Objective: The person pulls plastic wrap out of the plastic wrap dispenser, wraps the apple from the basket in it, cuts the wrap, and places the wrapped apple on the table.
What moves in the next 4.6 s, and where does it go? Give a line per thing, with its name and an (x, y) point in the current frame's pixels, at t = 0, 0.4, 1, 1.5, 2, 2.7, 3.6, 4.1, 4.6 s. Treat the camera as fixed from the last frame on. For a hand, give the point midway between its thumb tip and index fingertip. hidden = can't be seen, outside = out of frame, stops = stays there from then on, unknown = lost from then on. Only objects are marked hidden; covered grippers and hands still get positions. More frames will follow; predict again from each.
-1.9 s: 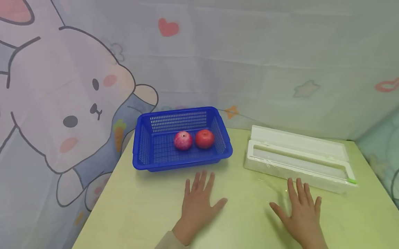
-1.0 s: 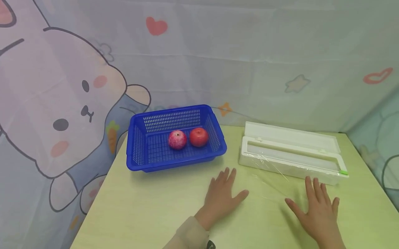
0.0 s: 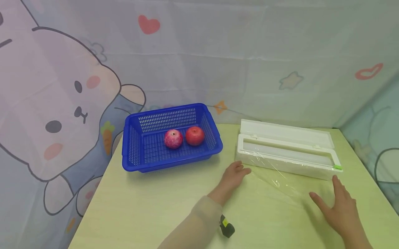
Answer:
clear plastic wrap sheet: (284, 176) (287, 179) (288, 182) (288, 182) (288, 174) (291, 164) (292, 158) (293, 155) (297, 154)
left hand: (247, 162) (251, 161) (251, 164) (250, 163) (251, 161) (253, 148) (256, 139) (257, 136) (257, 132)
right hand: (321, 179) (335, 176) (330, 172) (326, 176) (325, 173) (330, 162) (332, 154) (338, 148) (346, 146)

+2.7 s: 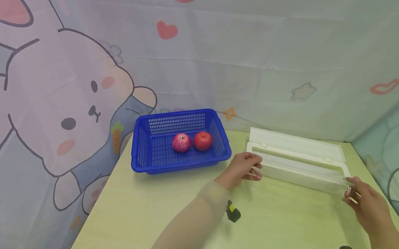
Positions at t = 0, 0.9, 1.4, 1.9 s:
clear plastic wrap sheet: (302, 176) (304, 169) (306, 166) (309, 165)
left hand: (262, 156) (266, 148) (267, 144) (268, 141)
right hand: (343, 176) (346, 167) (352, 162) (361, 160)

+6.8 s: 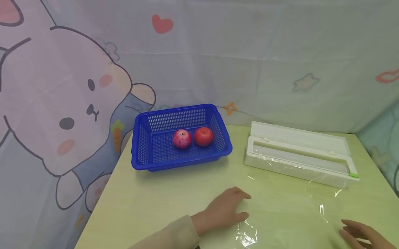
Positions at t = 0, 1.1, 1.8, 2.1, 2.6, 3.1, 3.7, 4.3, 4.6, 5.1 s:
pink mottled apple: (182, 139) (182, 139) (182, 139) (182, 139) (182, 139) (182, 139) (182, 139) (183, 139) (183, 131) hidden
left hand: (249, 200) (250, 184) (206, 134) (197, 130) (189, 131) (187, 133) (189, 133) (190, 134) (189, 129) unknown
right hand: (332, 213) (313, 192) (289, 182) (286, 182) (278, 186) (274, 192) (273, 195) (269, 193) (268, 192) unknown

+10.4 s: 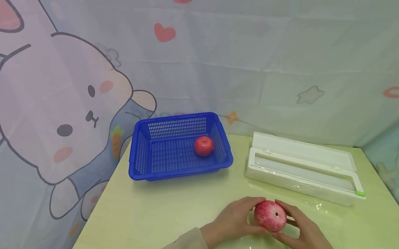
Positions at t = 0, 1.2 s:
pink mottled apple: (271, 216) (293, 227)
left hand: (266, 207) (286, 217)
right hand: (272, 211) (294, 221)

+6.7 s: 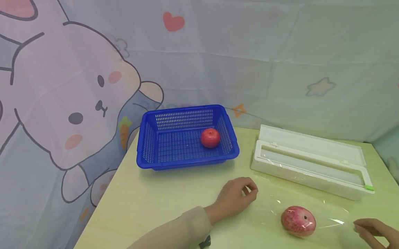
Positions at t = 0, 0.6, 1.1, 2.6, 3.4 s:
clear plastic wrap sheet: (300, 212) (300, 212) (310, 214) (301, 211) (303, 210)
left hand: (256, 186) (257, 184) (297, 221) (300, 216) (299, 211)
right hand: (350, 215) (339, 210) unknown

